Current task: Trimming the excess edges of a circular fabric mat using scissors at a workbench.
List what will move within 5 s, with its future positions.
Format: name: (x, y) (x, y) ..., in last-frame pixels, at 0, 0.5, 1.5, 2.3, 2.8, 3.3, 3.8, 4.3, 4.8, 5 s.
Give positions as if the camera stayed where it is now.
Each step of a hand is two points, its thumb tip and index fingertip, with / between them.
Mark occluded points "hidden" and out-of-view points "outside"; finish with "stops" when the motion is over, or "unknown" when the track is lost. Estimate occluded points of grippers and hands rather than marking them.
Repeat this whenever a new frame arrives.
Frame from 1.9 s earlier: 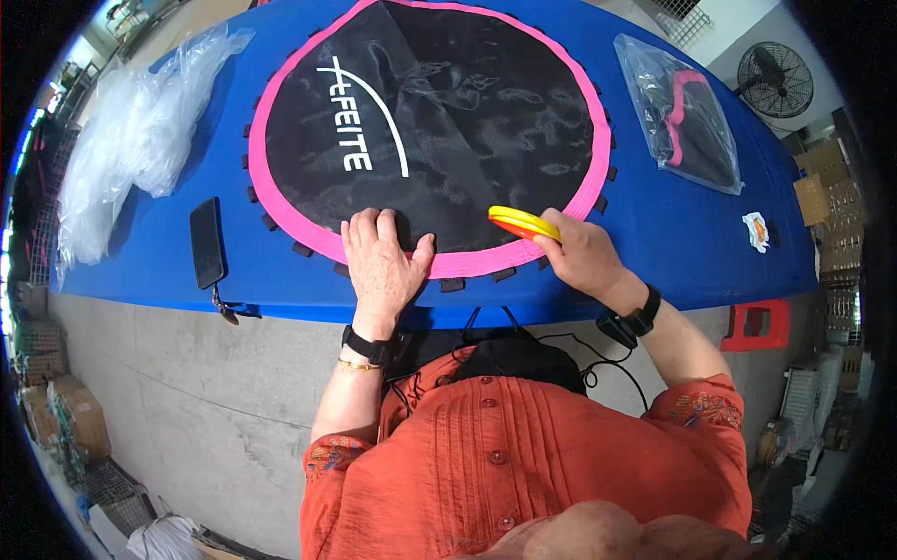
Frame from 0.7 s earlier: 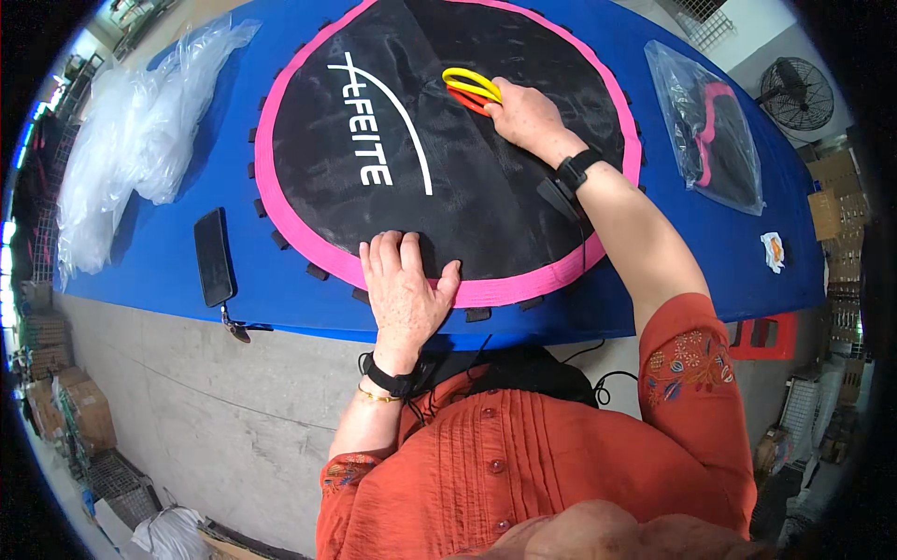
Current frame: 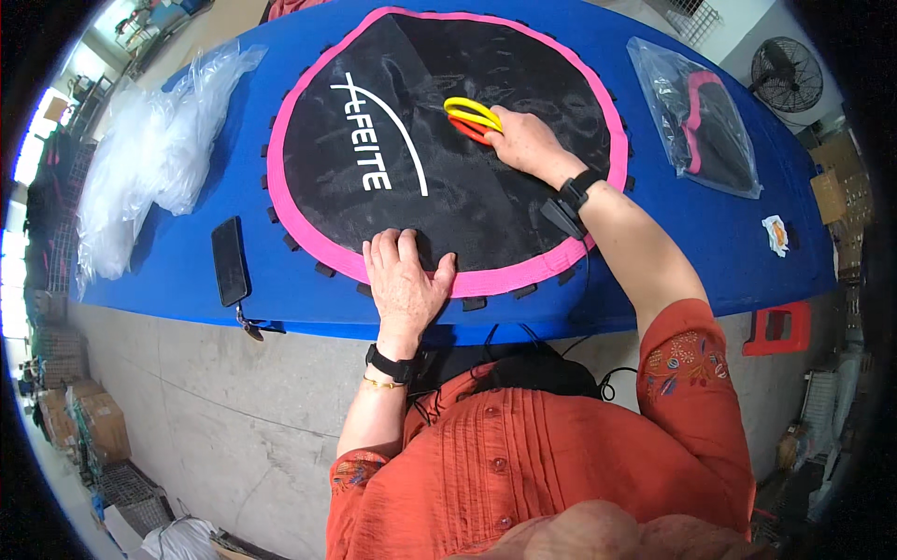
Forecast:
scissors with red and yellow handles: (481, 122) (524, 199) (598, 175) (537, 210) (507, 158) (546, 255) (508, 186) (545, 241) (530, 216) (510, 179)
right hand: (488, 132)/(495, 120) (532, 211)/(537, 196) (599, 189)/(607, 176) (542, 220)/(548, 212) (515, 171)/(521, 160) (555, 261)/(556, 254) (517, 196)/(521, 186) (557, 245)/(554, 235) (555, 218)/(536, 203) (532, 185)/(514, 170)

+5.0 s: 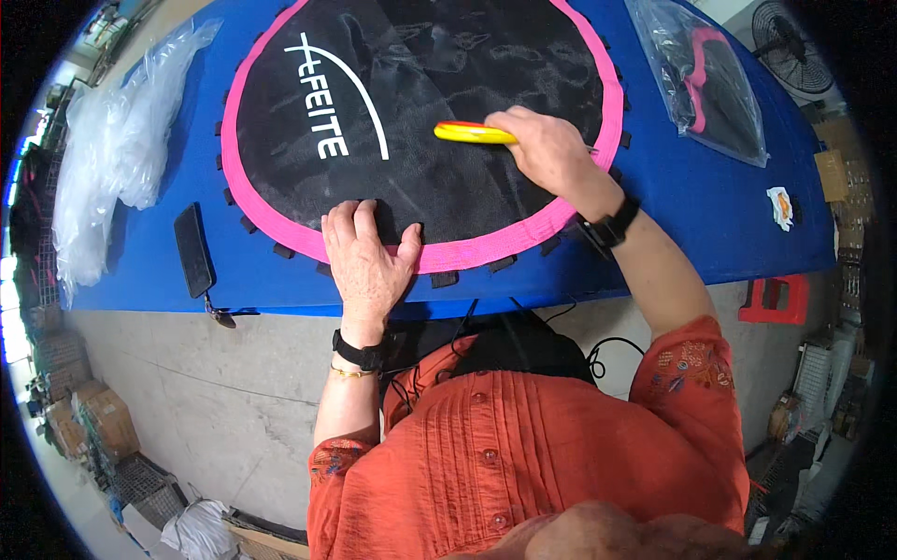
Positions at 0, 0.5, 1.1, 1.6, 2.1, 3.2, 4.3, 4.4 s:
scissors with red and yellow handles: (485, 134) (505, 160) (580, 88) (581, 137) (551, 147) (616, 227) stops
left hand: (411, 230)/(372, 202) (407, 231)/(371, 204) (405, 231)/(371, 203) (408, 233)/(369, 203) (406, 233)/(368, 205) (393, 237)/(364, 215) stops
right hand: (511, 140)/(489, 124) (531, 172)/(512, 150) (586, 101)/(589, 97) (587, 152)/(591, 147) (569, 166)/(567, 151) (631, 227)/(625, 205) (628, 220)/(626, 205) (627, 220)/(625, 205)

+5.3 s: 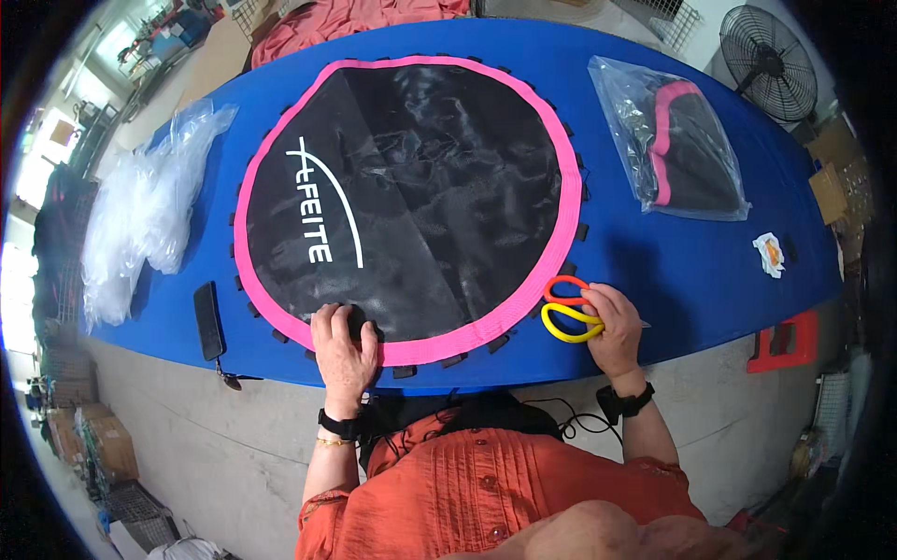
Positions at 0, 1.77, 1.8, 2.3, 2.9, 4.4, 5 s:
scissors with red and yellow handles: (580, 311) (491, 321) (490, 320) (485, 313) (478, 303) (510, 318) (546, 254)
left hand: (364, 325)/(348, 307) (453, 368)/(450, 336) (453, 368)/(450, 336) (453, 367)/(450, 334) (454, 367)/(455, 330) (409, 366)/(418, 342) (459, 361)/(451, 321)
right hand: (587, 304)/(587, 292) (510, 321)/(488, 302) (509, 321)/(487, 301) (500, 316)/(482, 294) (500, 311)/(476, 284) (529, 323)/(514, 306) (563, 259)/(552, 241)

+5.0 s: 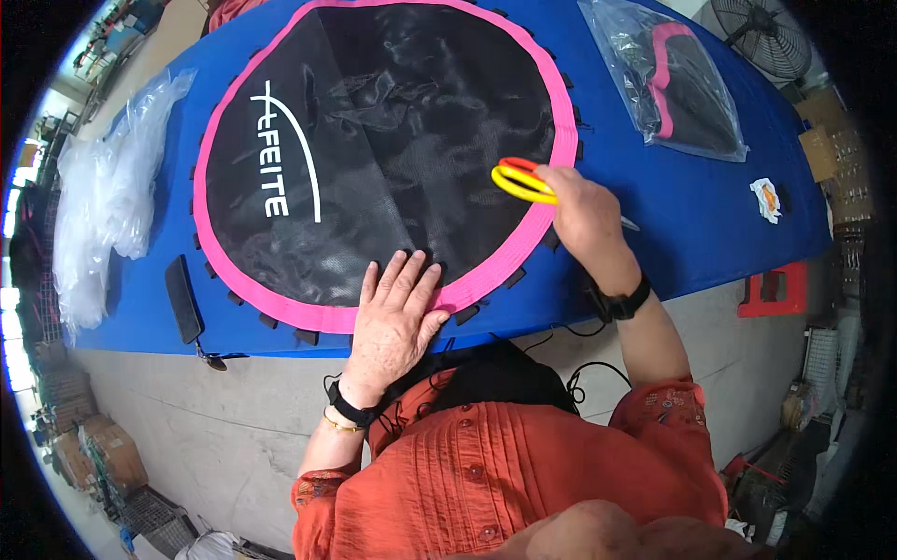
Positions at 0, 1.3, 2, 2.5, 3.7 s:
scissors with red and yellow handles: (538, 186) (440, 218) (418, 183) (394, 125) (368, 126)
right hand: (558, 192)/(544, 171) (455, 217)/(438, 199) (434, 183)/(418, 170) (405, 124)/(400, 119) (381, 126)/(374, 120)

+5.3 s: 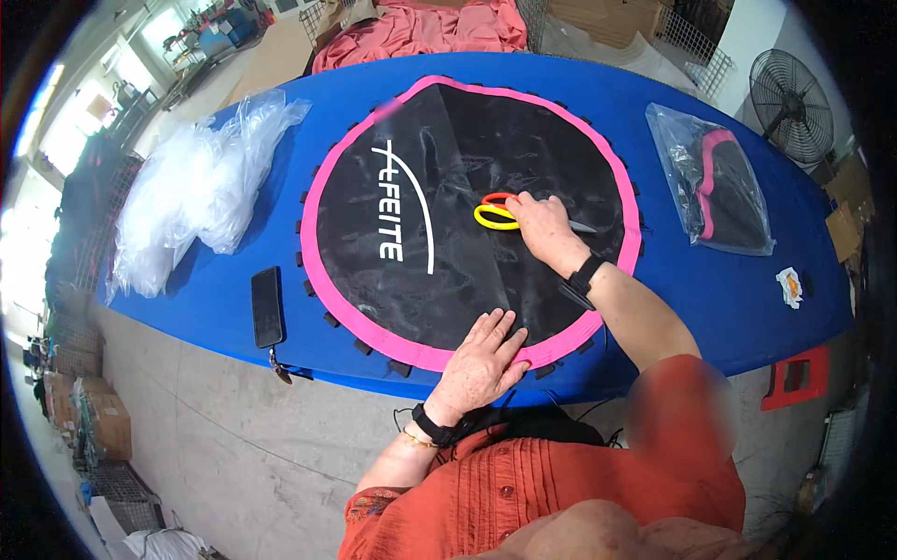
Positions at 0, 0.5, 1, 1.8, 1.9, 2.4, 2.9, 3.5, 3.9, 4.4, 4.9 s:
scissors with red and yellow handles: (513, 214) (515, 203) (524, 202) (542, 205) (540, 206) (520, 202) (515, 200) (505, 204) (500, 207) (491, 211) (484, 203)
right hand: (522, 217)/(514, 205) (524, 205)/(518, 198) (530, 203)/(527, 196) (548, 206)/(546, 199) (546, 209)/(544, 201) (527, 207)/(522, 196) (522, 205)/(515, 193) (512, 210)/(505, 197) (507, 213)/(500, 200) (497, 216)/(490, 202) (492, 210)/(485, 195)

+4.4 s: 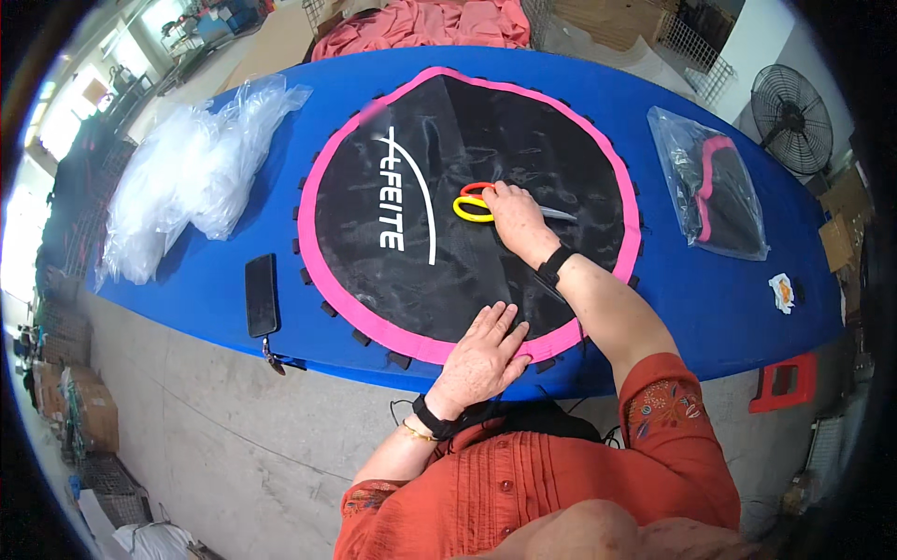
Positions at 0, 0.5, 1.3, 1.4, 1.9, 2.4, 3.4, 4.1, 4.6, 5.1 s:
scissors with red and yellow handles: (491, 204) (484, 197) (475, 191) (474, 185) (480, 171) (487, 168) (517, 200) (532, 186) (540, 190) (529, 212)
right hand: (496, 210)/(490, 196) (492, 203)/(485, 189) (480, 196)/(476, 183) (478, 190)/(475, 177) (484, 174)/(482, 167) (492, 172)/(489, 164) (523, 205)/(519, 193) (538, 193)/(536, 182) (544, 196)/(542, 186) (535, 216)/(529, 202)

